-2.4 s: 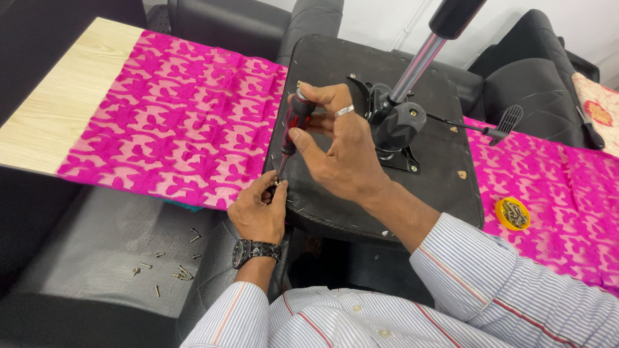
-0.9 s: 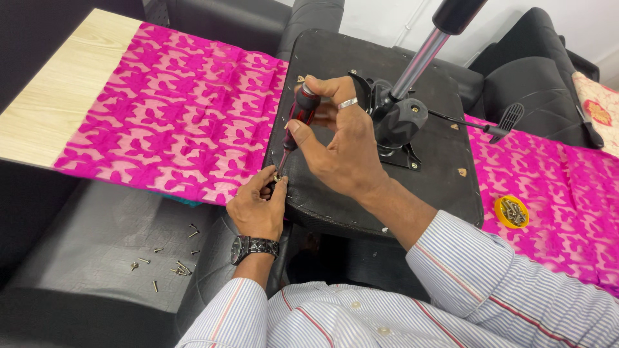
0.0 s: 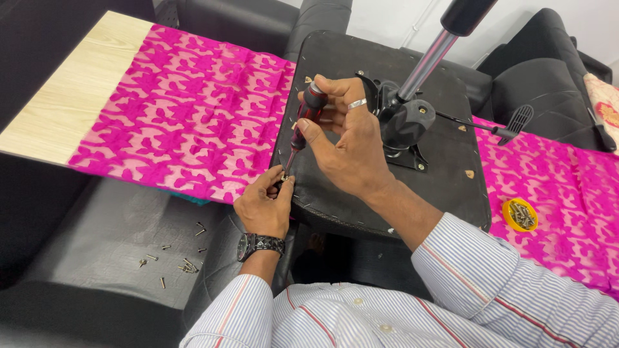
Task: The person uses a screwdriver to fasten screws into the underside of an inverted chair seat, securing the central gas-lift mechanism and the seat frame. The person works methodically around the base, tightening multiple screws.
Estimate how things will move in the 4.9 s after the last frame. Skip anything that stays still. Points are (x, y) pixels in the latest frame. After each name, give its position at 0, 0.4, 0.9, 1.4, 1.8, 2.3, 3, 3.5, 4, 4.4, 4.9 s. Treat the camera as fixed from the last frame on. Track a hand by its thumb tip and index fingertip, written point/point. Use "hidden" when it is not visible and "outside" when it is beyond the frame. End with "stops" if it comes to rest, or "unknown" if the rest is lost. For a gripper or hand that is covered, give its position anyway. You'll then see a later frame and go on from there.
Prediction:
right hand: (299, 124)/(314, 84) (304, 124)/(323, 86) (305, 123)/(328, 86) (298, 134)/(327, 98) (293, 130)/(320, 97) (290, 128)/(312, 92) (294, 127)/(315, 93) (288, 122)/(309, 92) (293, 123)/(317, 90) stops

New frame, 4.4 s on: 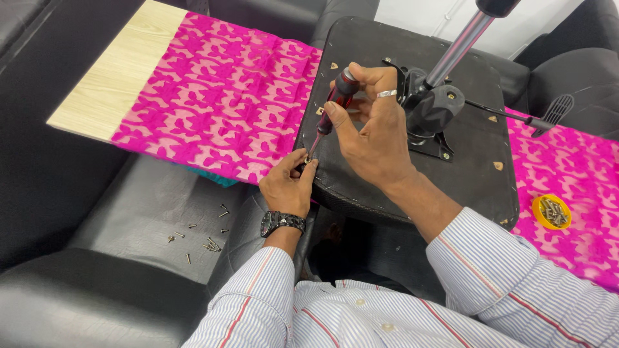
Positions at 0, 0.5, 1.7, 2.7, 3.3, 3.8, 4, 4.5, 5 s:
red and black screwdriver: (332, 108) (332, 110) (331, 110) (330, 111) (318, 113) (321, 111) (319, 114) (319, 109) (321, 109)
right hand: (328, 106)/(354, 72) (324, 107)/(351, 74) (322, 111)/(351, 76) (325, 104)/(346, 76) (306, 105)/(328, 79) (308, 103)/(331, 79) (303, 110)/(329, 86) (300, 104)/(326, 81) (305, 102)/(330, 74)

